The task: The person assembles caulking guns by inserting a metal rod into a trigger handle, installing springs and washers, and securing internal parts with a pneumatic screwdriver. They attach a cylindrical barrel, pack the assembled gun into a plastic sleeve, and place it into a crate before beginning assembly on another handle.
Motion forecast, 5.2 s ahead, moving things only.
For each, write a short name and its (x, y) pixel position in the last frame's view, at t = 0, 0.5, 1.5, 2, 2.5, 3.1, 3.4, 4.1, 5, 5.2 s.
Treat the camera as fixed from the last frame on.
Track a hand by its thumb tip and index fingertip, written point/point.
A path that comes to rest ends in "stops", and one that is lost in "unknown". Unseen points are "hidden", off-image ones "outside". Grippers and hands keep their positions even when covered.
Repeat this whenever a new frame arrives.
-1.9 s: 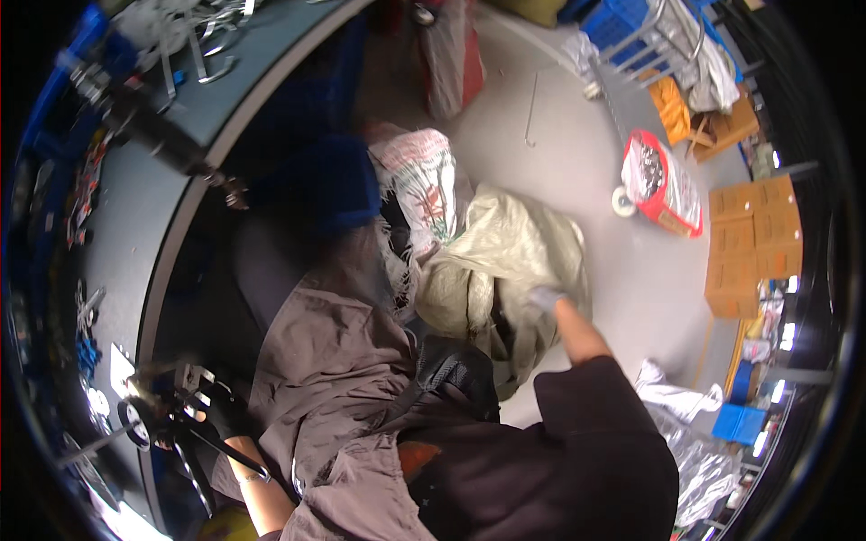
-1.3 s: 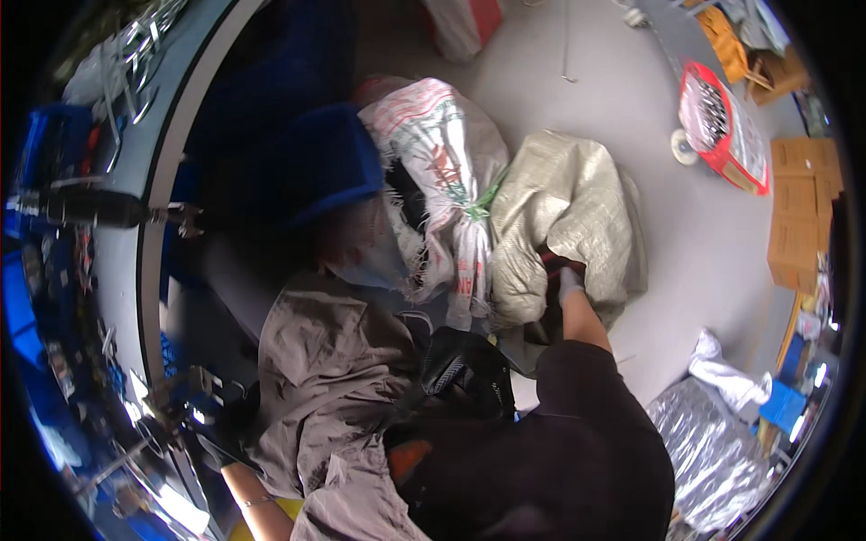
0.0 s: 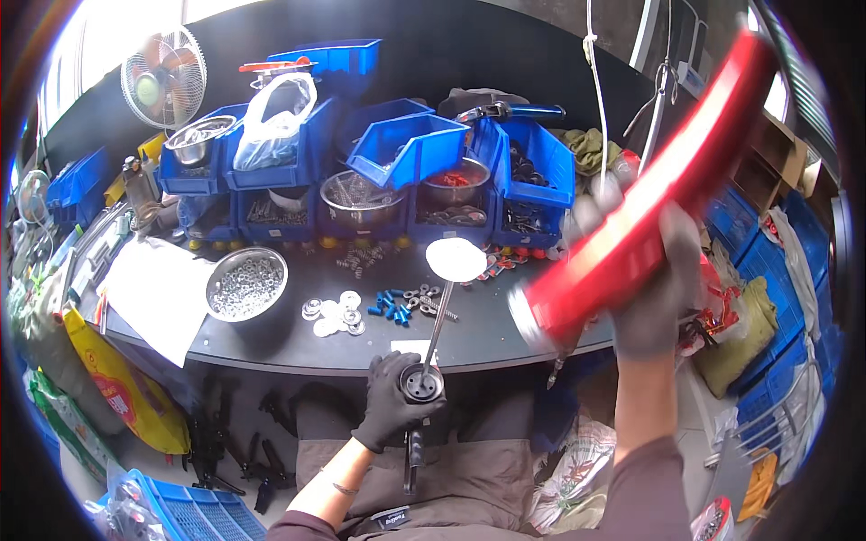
black caulking gun handle with plunger rod: (418, 413) (434, 426) (414, 443) (387, 436) (363, 429) (309, 437) (286, 459) hidden (262, 484) (234, 446)
red cylindrical barrel: (649, 210) (464, 244) (604, 252) (538, 311) (449, 422) (403, 445) (412, 449) (452, 474) (454, 465) (438, 435)
black barrel end cap: hidden hidden hidden hidden hidden hidden (579, 426) (595, 458) (598, 447) (566, 415)
left hand: (441, 405)/(419, 359) (455, 398)/(434, 349) (466, 421)/(457, 348) (414, 397)/(414, 347) (370, 413)/(384, 373) (317, 419)/(328, 390) (312, 442)/(321, 408) (308, 488)/(312, 453) (316, 467)/(314, 425) (311, 446)/(307, 411)
right hand: (675, 224)/(616, 185) (435, 315)/(435, 286) (480, 384)/(458, 338) (472, 383)/(455, 359) (545, 487)/(547, 489) (551, 469)/(555, 465) (589, 418)/(578, 404) (584, 489)/(573, 426) (580, 426)/(575, 411) (551, 406)/(547, 386)

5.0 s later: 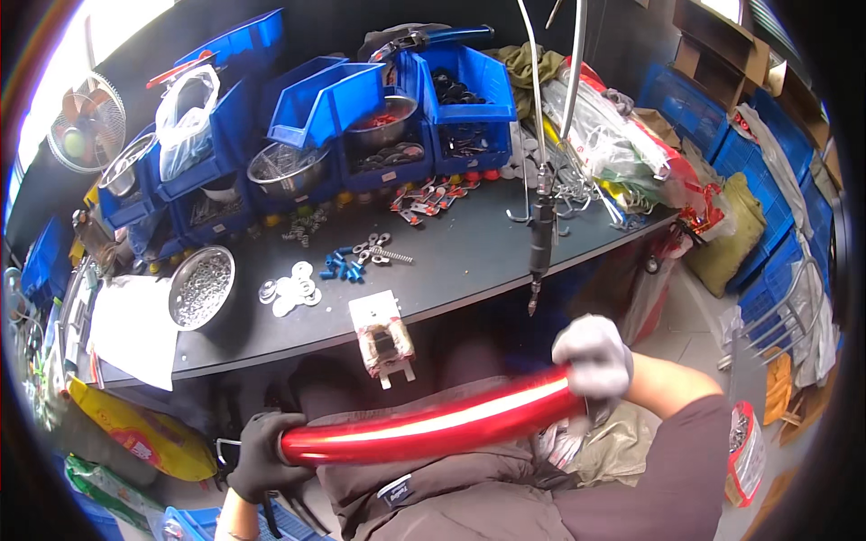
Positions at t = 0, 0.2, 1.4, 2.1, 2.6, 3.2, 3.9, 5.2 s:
black caulking gun handle with plunger rod: (264, 494) (227, 464) (326, 405) (260, 273) (234, 189) (225, 348) (174, 366) (159, 396)
red cylindrical barrel: (430, 431) (408, 402) (158, 376) (317, 290) (355, 328) (337, 390) (273, 386) (265, 410)
black barrel end cap: (582, 385) (542, 350) (64, 360) (419, 157) (454, 470) (434, 450) (410, 422) (406, 429)
left hand: (309, 462)/(292, 421) (297, 443)/(279, 409) (193, 381)/(210, 362) (279, 398)/(256, 368) (220, 380)/(194, 362) (170, 369)/(165, 372) (168, 376)/(170, 375) (140, 368)/(137, 366)
right hand: (554, 364)/(545, 348) (522, 344)/(513, 322) (451, 352)/(424, 370) (486, 278)/(420, 320) (395, 420)/(381, 383) (416, 451)/(404, 416) (318, 431)/(328, 393) (305, 442)/(313, 419)

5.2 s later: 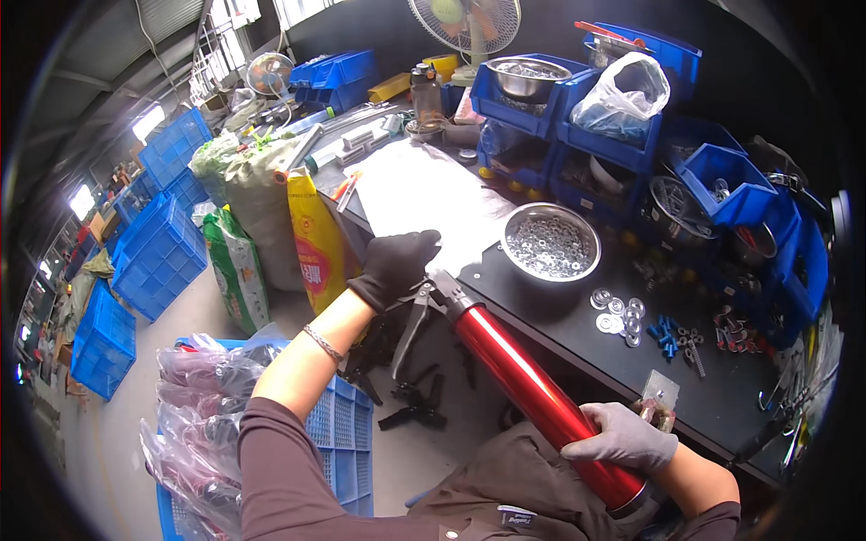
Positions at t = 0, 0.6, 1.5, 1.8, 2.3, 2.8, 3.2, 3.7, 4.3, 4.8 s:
black caulking gun handle with plunger rod: (444, 291) (472, 310) (526, 228) (505, 245) (320, 458) (242, 528) (238, 432) hidden hidden hidden
red cylindrical barrel: (541, 396) (569, 432) (570, 377) (571, 371) (564, 419) (167, 472) (194, 375) hidden hidden hidden
black barrel end cap: (632, 504) (643, 540) hidden hidden hidden hidden hidden hidden hidden hidden
clear plastic sleeve: (426, 203) (422, 221) (451, 259) (512, 288) (477, 375) (196, 495) (208, 411) (213, 391) stops
black trigger handle: hidden hidden hidden hidden hidden (418, 411) (418, 411) (418, 411) (433, 417) (449, 364)
left hand: (433, 246)/(432, 242) (404, 268)/(404, 259) (521, 189)/(478, 151) (620, 487)/(633, 477) (510, 440)/(518, 391) (174, 485)/(171, 474) (202, 386)/(176, 370) (424, 412)/(411, 405) (438, 406)/(429, 408) (441, 399)/(448, 390)
right hand: (559, 454)/(563, 433) (593, 489)/(583, 469) (557, 471)/(609, 422) (566, 462)/(610, 402) (681, 398)/(705, 371) (618, 379)/(617, 349) (672, 389)/(675, 363) (704, 432)/(714, 409) (719, 445)/(728, 420) (629, 437)/(641, 406)

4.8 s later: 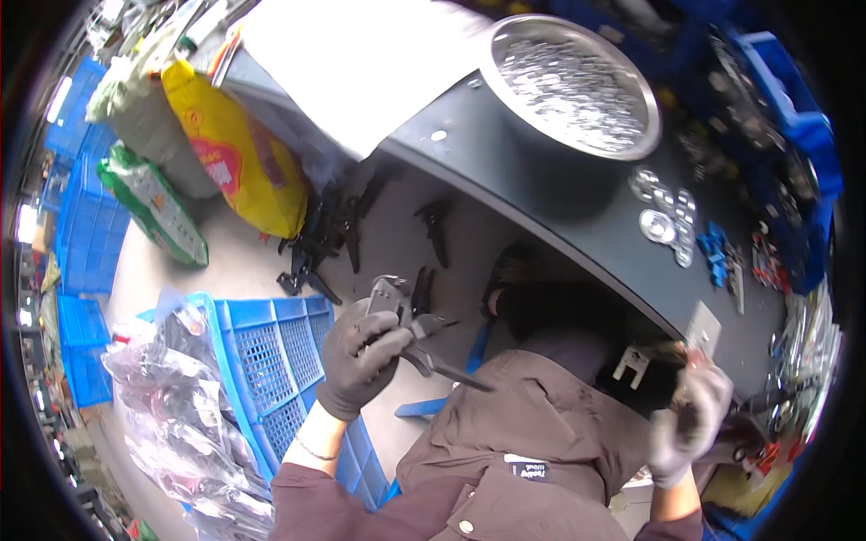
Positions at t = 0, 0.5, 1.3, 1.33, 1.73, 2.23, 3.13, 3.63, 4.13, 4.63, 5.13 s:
black trigger handle: (399, 318) (689, 366) (806, 271) (800, 268) (795, 274) (787, 283) (827, 196) (817, 205) (819, 215) (805, 202) (815, 223)
small blue bushing: hidden hidden (704, 275) (698, 273) (714, 281) (746, 298) (747, 179) (746, 176) (750, 189) (732, 184) (751, 197)
left hand: (399, 342)/(406, 337) (592, 391)/(567, 297) (688, 311)/(689, 261) (693, 309)/(687, 257) (721, 280)/(708, 242) (716, 299)/(715, 272) (754, 221)/(739, 185) (751, 220)/(735, 179) (757, 229)/(738, 192) (737, 224)/(722, 188) (757, 225)/(739, 205)
right hand: (662, 401)/(685, 368) (622, 400)/(642, 365) (709, 295)/(709, 285) (703, 292)/(703, 282) (701, 277)/(703, 268) (743, 316)/(747, 295) (686, 188)/(688, 185) (676, 197)/(678, 184) (702, 181)/(707, 165) (693, 180)/(697, 153) (734, 202)/(728, 196)

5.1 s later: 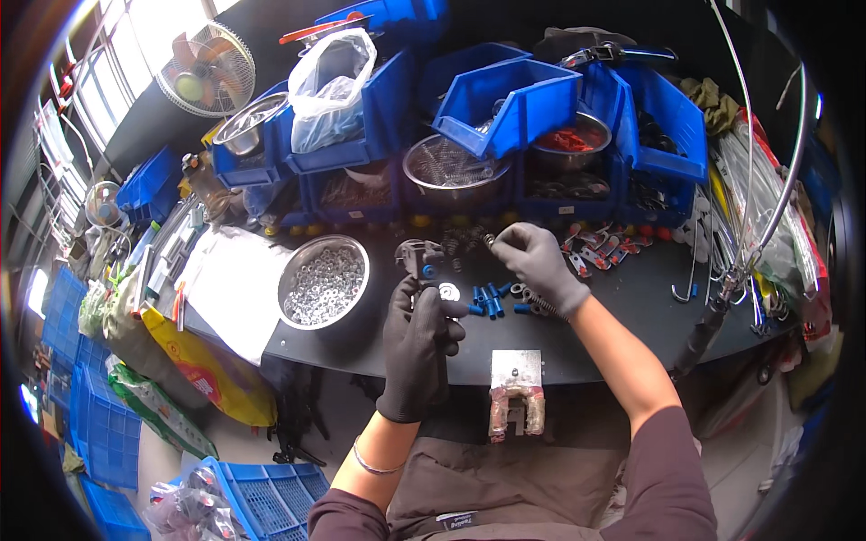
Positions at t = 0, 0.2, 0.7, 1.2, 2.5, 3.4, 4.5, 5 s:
black trigger handle: (419, 261) (459, 265) (515, 289) (491, 270) (495, 270) (431, 274) (549, 363) (498, 336)
small blue bushing: (428, 270) (468, 280) (525, 317) hidden hidden hidden hidden hidden
short metal spring: (490, 241) (475, 297) (542, 324) hidden hidden hidden (533, 397) hidden
red-tipped metal release plate: hidden hidden hidden hidden (529, 306) (453, 296) (541, 420) (513, 389)
small metal drive plate: hidden hidden hidden hidden hidden (540, 294) (576, 368) hidden
left hand: (432, 288)/(434, 279) (465, 295)/(467, 285) (524, 328)/(515, 306) (490, 303)/(492, 295) (517, 290)/(514, 283) (466, 325)/(452, 280) (523, 434)/(529, 354) (489, 423)/(482, 348)
right hand: (491, 253)/(492, 250) (486, 300)/(488, 303) (545, 327)/(537, 329) (602, 264)/(584, 251) (531, 331)/(539, 320) (540, 313)/(543, 304) (573, 387)/(569, 365) (570, 351)/(561, 345)

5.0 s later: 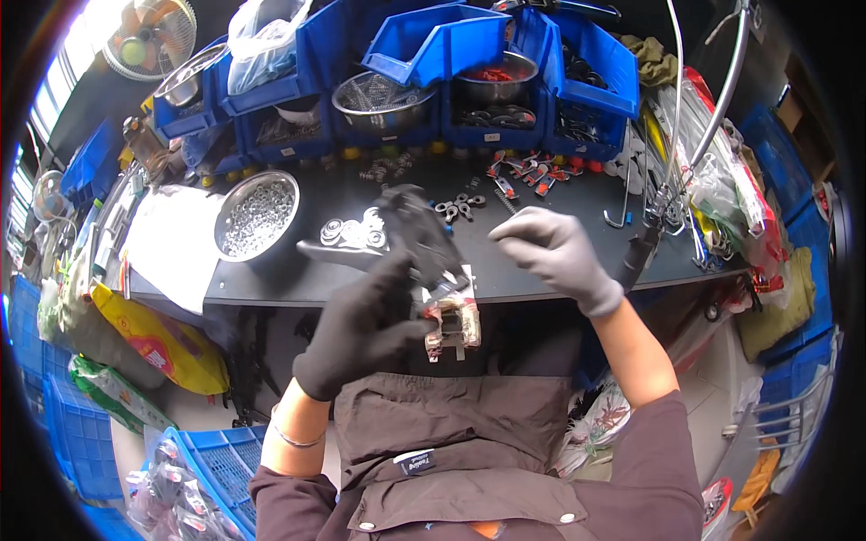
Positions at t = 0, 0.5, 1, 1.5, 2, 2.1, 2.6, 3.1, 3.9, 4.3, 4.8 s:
black trigger handle: (422, 239) (397, 246) (415, 242) (417, 236) (351, 204) (355, 215) (326, 228) (354, 219) (388, 260) (392, 324) (399, 327)
red-tipped metal release plate: (442, 293) (410, 291) (399, 273) (388, 252) (375, 228) (365, 230) (360, 258) (392, 269) (411, 332) (414, 397) (418, 396)
hooked metal rod: (626, 183) (626, 183) (620, 191) (608, 293) (628, 265) (570, 282) (474, 322) (480, 325) (490, 391) (487, 405) (488, 405)
left hand: (423, 331)/(408, 253) (410, 308)/(397, 251) (419, 292)/(413, 243) (425, 286)/(415, 240) (382, 258)/(359, 213) (372, 256)/(367, 219) (375, 290)/(340, 239) (393, 296)/(351, 227) (408, 342)/(374, 270) (396, 388)/(363, 337) (399, 393)/(372, 340)
right hand: (498, 258)/(488, 252) (518, 220)/(520, 205) (600, 241)/(610, 235) (609, 346)/(595, 345) (614, 329)/(619, 295) (594, 338)/(588, 317) (553, 363)/(529, 343) (532, 371)/(514, 333) (511, 375)/(472, 352) (516, 398)/(475, 375) (507, 403)/(476, 370)

